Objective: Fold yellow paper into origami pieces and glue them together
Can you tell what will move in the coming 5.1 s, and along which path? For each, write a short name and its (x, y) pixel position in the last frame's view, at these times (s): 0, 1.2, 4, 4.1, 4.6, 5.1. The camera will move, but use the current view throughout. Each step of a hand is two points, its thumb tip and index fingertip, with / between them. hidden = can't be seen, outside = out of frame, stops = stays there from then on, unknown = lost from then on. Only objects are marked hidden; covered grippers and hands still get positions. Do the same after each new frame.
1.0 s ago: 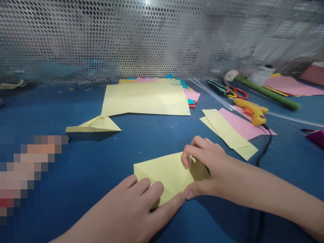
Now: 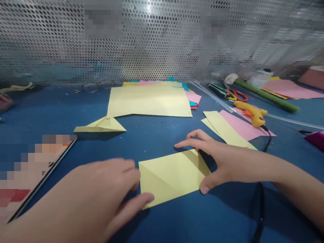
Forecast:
creased yellow origami paper: (173, 178) (165, 164) (178, 168) (181, 174) (183, 179) (181, 176)
left hand: (144, 189)/(129, 199) (167, 206)/(157, 173) unknown
right hand: (198, 194)/(175, 148) (190, 137)/(191, 140) (182, 166)/(183, 173) (182, 167)/(180, 171) (179, 168)/(178, 173) (182, 178)/(180, 171)

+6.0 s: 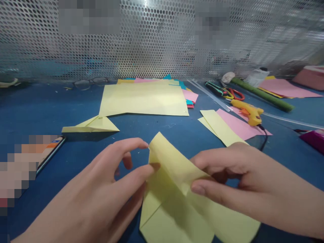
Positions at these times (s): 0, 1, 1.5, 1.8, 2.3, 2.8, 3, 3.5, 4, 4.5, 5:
creased yellow origami paper: (182, 202) (173, 203) (173, 204) (173, 203) (173, 205) (173, 206) (172, 206) (172, 207) (173, 206) (173, 206) (172, 203)
left hand: (135, 177)/(154, 170) (154, 197)/(157, 170) (150, 195)/(159, 169) (152, 196)/(158, 171) (154, 202)/(159, 174) (135, 234)/(163, 179) (134, 236)/(164, 178) (130, 236)/(163, 179) (134, 242)/(164, 178) (136, 237)/(165, 177) (148, 222)/(164, 176)
right hand: (186, 182)/(183, 189) (178, 166)/(167, 168) (174, 179)/(164, 180) (175, 180)/(163, 181) (179, 187)/(162, 187) (178, 188)/(160, 186) (179, 188)/(161, 188) (179, 189)/(161, 190) (182, 189)/(161, 190) (191, 193)/(179, 194) (193, 174)/(182, 176)

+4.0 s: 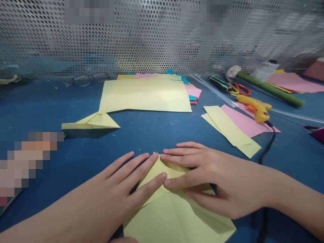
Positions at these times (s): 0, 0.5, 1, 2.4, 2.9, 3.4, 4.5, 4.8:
left hand: (135, 240)/(165, 177) (137, 235)/(167, 176) (149, 220)/(165, 174) unknown
right hand: (184, 189)/(162, 189) (194, 193)/(181, 193) (196, 173)/(184, 175) (170, 187)/(161, 157) (175, 179)/(159, 169) (181, 166)/(161, 167) (173, 172)/(161, 169) (175, 175)/(161, 170)

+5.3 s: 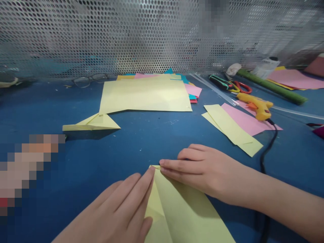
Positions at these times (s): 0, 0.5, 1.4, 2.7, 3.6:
creased yellow origami paper: (175, 208) (177, 211) (178, 217) (176, 214) (173, 214)
left hand: (145, 207)/(157, 182) (150, 197)/(162, 175) (174, 220)/(165, 179) (151, 231)/(158, 188) (148, 227)/(161, 185)
right hand: (178, 177)/(161, 172) (184, 179)/(173, 177) unknown

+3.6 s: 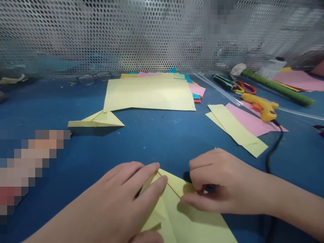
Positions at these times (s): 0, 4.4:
creased yellow origami paper: (178, 211) (155, 159)
right hand: (181, 193)/(202, 198) (180, 175)/(190, 179)

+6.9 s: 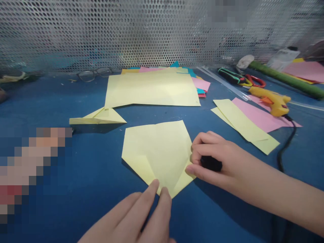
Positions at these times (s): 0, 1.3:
left hand: (176, 228)/(172, 203) (169, 197)/(183, 184)

